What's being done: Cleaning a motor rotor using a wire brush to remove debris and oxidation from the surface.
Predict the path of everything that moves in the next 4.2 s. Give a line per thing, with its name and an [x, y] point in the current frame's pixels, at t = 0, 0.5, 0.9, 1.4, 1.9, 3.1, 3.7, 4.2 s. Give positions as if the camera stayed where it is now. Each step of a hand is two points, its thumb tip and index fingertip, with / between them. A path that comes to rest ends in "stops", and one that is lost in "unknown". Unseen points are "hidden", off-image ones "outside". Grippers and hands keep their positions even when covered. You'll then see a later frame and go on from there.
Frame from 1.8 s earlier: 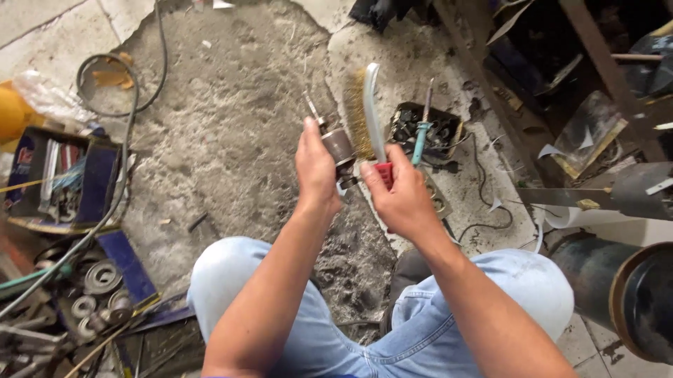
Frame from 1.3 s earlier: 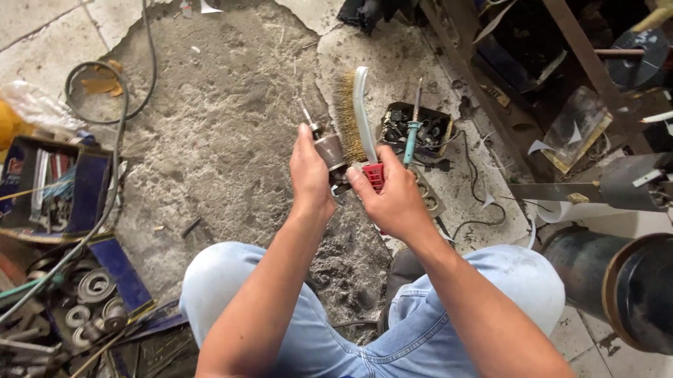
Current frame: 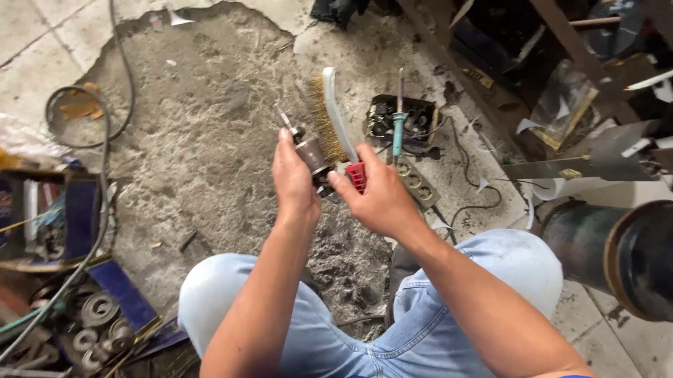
left hand: [281, 130]/[303, 134] [277, 130]/[299, 133] [277, 129]/[299, 132] [278, 128]/[301, 134] [278, 131]/[301, 136] [299, 117]/[303, 127] stops
right hand: [332, 178]/[341, 169] [330, 183]/[339, 169] [331, 183]/[342, 170] [330, 184]/[340, 168] [329, 180]/[337, 162] [337, 170]/[345, 146] stops

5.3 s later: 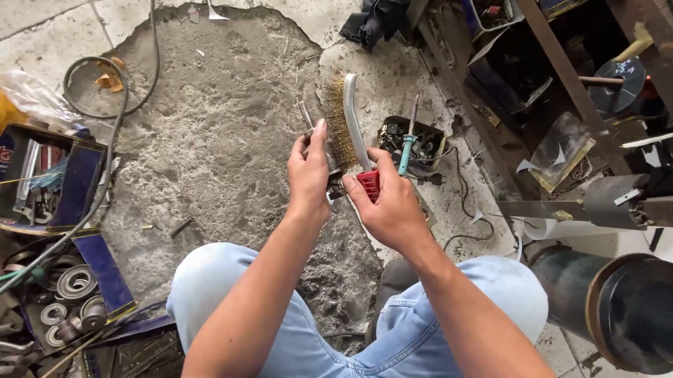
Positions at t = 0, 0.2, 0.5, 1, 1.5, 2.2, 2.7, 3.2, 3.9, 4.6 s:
left hand: [324, 121]/[324, 132] [323, 122]/[322, 133] [326, 123]/[322, 133] [325, 124]/[322, 135] [327, 124]/[325, 136] [327, 123]/[325, 135] [323, 122]/[332, 135] [308, 127]/[328, 136] [309, 135]/[330, 141] [323, 130]/[334, 142]

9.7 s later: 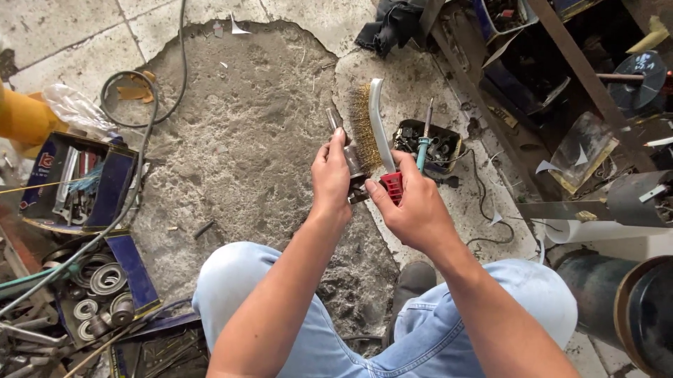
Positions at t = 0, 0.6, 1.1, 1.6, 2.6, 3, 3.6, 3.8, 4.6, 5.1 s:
metal motor rotor with shaft: [351, 161] [350, 159] [352, 162] [353, 161] [353, 160] [345, 133] [357, 140] [347, 131] [343, 141] [339, 142]
red-handled wire brush: [375, 140] [376, 139] [377, 142] [378, 141] [379, 138] [371, 98] [377, 96] [378, 88] [370, 103] [368, 103]
left hand: [345, 130]/[354, 146] [345, 127]/[355, 144] [347, 131]/[356, 149] [355, 131]/[362, 155] [345, 128]/[351, 145] [341, 98]/[341, 116] [348, 98]/[356, 119] [367, 102]/[351, 102] [371, 139]/[345, 119] [374, 140]/[346, 120]
right hand: [370, 184]/[382, 159] [373, 182]/[381, 159] [369, 184]/[381, 161] [365, 190]/[378, 164] [374, 178]/[382, 158] [379, 146]/[376, 122] [383, 140]/[382, 117] [385, 138]/[386, 110] [383, 144]/[378, 120] [385, 146]/[378, 120]

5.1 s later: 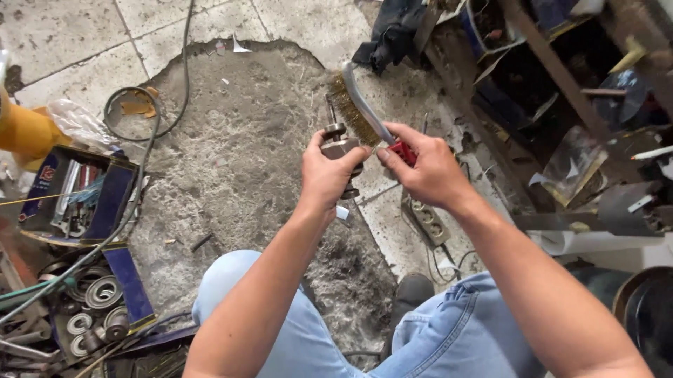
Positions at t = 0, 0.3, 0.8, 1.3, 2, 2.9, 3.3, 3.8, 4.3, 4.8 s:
metal motor rotor with shaft: [340, 151] [342, 148] [344, 148] [344, 150] [352, 151] [357, 147] [356, 147] [349, 137] [346, 140] [339, 142]
red-handled wire brush: [368, 114] [369, 110] [370, 113] [369, 114] [373, 113] [412, 93] [415, 92] [411, 95] [397, 112] [374, 128]
left hand: [374, 149]/[347, 130] [373, 149]/[346, 130] [374, 149]/[345, 131] [374, 149]/[346, 130] [349, 122]/[350, 135] [387, 151]/[360, 123] [382, 150]/[354, 117] [327, 115]/[349, 110] [320, 118]/[346, 113] [327, 128]/[339, 111]
right hand: [384, 155]/[378, 131] [384, 155]/[377, 131] [385, 153]/[379, 129] [383, 153]/[378, 129] [385, 152]/[378, 130] [412, 130]/[422, 107] [409, 132]/[416, 125] [403, 141]/[407, 132] [377, 182]/[402, 167] [369, 184]/[383, 177]

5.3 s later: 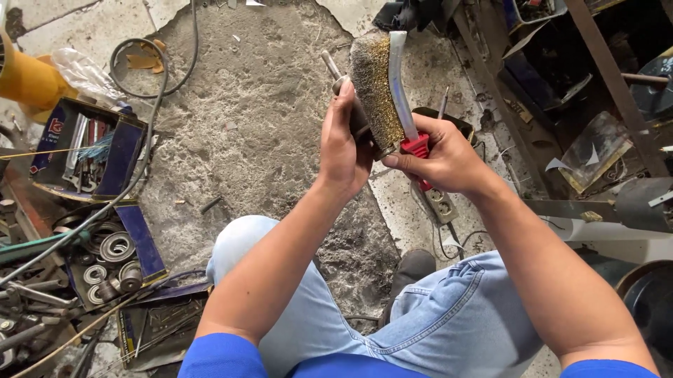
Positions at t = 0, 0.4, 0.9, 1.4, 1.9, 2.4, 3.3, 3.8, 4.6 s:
metal motor rotor with shaft: [357, 116] [358, 118] [357, 123] [356, 126] [349, 97] [295, 137] hidden hidden hidden
red-handled wire brush: [393, 103] [395, 105] [394, 110] [390, 113] [384, 101] [344, 165] hidden hidden hidden
left hand: [348, 89]/[365, 80] [350, 90]/[355, 72] [350, 88]/[350, 68] [353, 105]/[357, 94] [346, 64]/[356, 66] [302, 101]/[312, 103] unknown
right hand: [381, 158]/[398, 149] [382, 163]/[393, 150] [378, 164]/[380, 144] [374, 161]/[384, 145] [369, 142]/[373, 127] [359, 193]/[362, 176] unknown

